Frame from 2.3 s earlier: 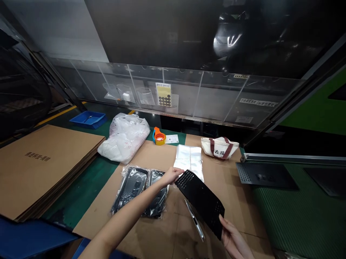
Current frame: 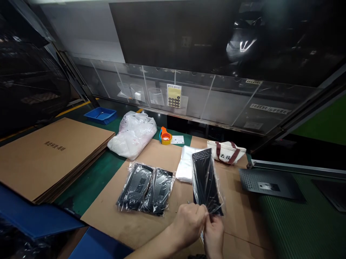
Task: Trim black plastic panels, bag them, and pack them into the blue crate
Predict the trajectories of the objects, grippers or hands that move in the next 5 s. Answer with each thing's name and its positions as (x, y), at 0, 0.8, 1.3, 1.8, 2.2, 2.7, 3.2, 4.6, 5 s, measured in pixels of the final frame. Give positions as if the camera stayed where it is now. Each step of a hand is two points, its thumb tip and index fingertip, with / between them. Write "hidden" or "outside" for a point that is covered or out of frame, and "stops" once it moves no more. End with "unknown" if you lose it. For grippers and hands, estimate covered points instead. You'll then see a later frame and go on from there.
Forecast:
black perforated plastic panel: (206, 182) (159, 182) (158, 187) (163, 187) stops
black perforated plastic panel: (270, 186) (270, 186) (270, 186) (268, 171) (194, 223) (198, 232) (231, 236) (231, 244) (227, 243)
silver utility knife: (203, 219) (203, 219) (203, 219) (203, 219) (203, 219) (208, 203) (246, 219) (241, 213) (237, 209)
clear plastic bag: (207, 181) (159, 182) (158, 187) (163, 187) stops
left hand: (204, 210)/(202, 217) (162, 197)/(160, 197) (152, 198)/(149, 203) (149, 200)/(142, 196) (178, 187)/(179, 184) (184, 190)/(191, 195) (200, 199)/(200, 208) (197, 201)/(197, 214) (195, 201)/(198, 213)
right hand: (203, 208)/(201, 210) (184, 203)/(183, 186) (237, 191)/(238, 191) (242, 185)/(242, 184) (200, 234)/(193, 228) (208, 208)/(205, 209) (262, 239)/(242, 208) (265, 238)/(242, 202) (263, 232)/(240, 198)

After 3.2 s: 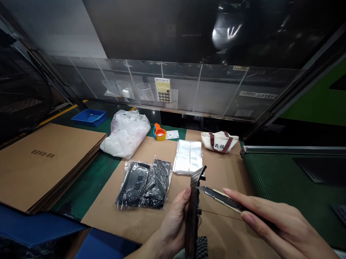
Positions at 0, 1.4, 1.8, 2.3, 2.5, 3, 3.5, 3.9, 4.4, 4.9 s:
black perforated plastic panel: (193, 214) (197, 222) (194, 222) (183, 212) (182, 197) (189, 189) (211, 195) (210, 191) (200, 190) (225, 188)
silver utility knife: (224, 199) (220, 193) (219, 191) (230, 190) (223, 200) (203, 227) stops
left hand: (191, 188)/(192, 197) (188, 190)/(190, 202) (187, 191)/(191, 202) (177, 182)/(182, 188) (163, 176)/(165, 173) (173, 188)/(170, 180) (169, 184)/(173, 181) (169, 178)/(173, 182) (164, 175)/(163, 161) (182, 173)/(184, 172)
right hand: (246, 217)/(228, 191) (249, 215)/(227, 185) (247, 210)/(226, 182) (232, 204)/(223, 185) (209, 210)/(203, 201) (218, 203)/(207, 199) (239, 193)/(228, 187) (243, 188)/(230, 182) (224, 207)/(211, 194) (227, 205)/(234, 219)

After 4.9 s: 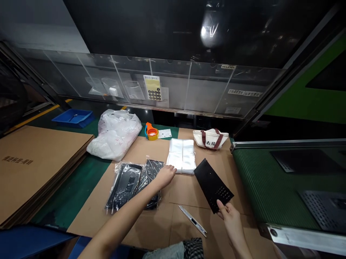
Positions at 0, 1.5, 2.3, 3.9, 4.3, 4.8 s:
black perforated plastic panel: (213, 185) (187, 180) (196, 178) (186, 169) (159, 188) (151, 184)
clear plastic bag: (181, 156) (181, 156) (178, 155) (185, 167) (158, 186) (150, 184)
left hand: (174, 172)/(176, 171) (177, 163)/(175, 163) (174, 160)/(173, 163) (182, 219)/(191, 204) (145, 182)/(146, 173) (147, 180)/(145, 175)
right hand: (218, 200)/(224, 213) (193, 196)/(191, 195) (202, 196)/(204, 206) (188, 196)/(187, 194) (168, 216)/(165, 211) (152, 181)/(152, 182)

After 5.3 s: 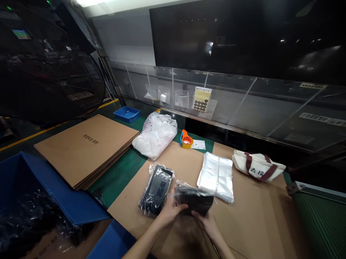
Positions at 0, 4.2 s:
right hand: (193, 210)/(193, 201) outside

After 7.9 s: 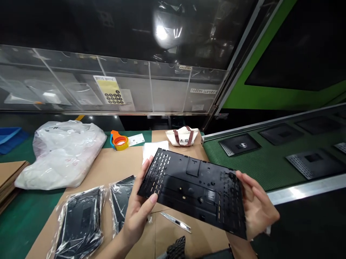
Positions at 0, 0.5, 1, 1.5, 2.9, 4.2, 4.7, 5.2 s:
black perforated plastic panel: (195, 189) (192, 172) (188, 177) (186, 178) (164, 183) (172, 178) (169, 190) (166, 187)
clear plastic bag: hidden hidden (156, 161) (156, 161) (155, 161) (152, 161) (154, 160) (151, 167)
left hand: (154, 192)/(146, 164) (146, 164)/(151, 153) (151, 178)/(155, 173) (153, 179)/(155, 177) (152, 169)/(151, 170) (146, 161)/(146, 162) (155, 167)/(155, 174) (157, 177)/(163, 167)
right hand: (242, 197)/(253, 189) (204, 189)/(202, 183) (194, 194)/(193, 192) (191, 195)/(191, 192) (171, 197)/(172, 195) (175, 190)/(176, 194) (188, 199)/(187, 200) (172, 205)/(174, 201)

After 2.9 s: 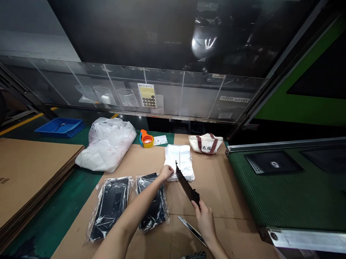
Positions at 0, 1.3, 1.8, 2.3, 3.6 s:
black perforated plastic panel: (187, 186) (196, 182) (193, 194) (191, 190) (105, 212)
clear plastic bag: (178, 163) (176, 162) (179, 161) (178, 167) (103, 214)
left hand: (174, 170)/(173, 171) (171, 161)/(170, 162) (179, 168)/(178, 175) (183, 178)/(188, 169) (101, 233)/(103, 244)
right hand: (195, 202)/(194, 199) (200, 196)/(199, 200) (214, 208)/(212, 209) (197, 209)/(198, 206) (162, 226)/(153, 224)

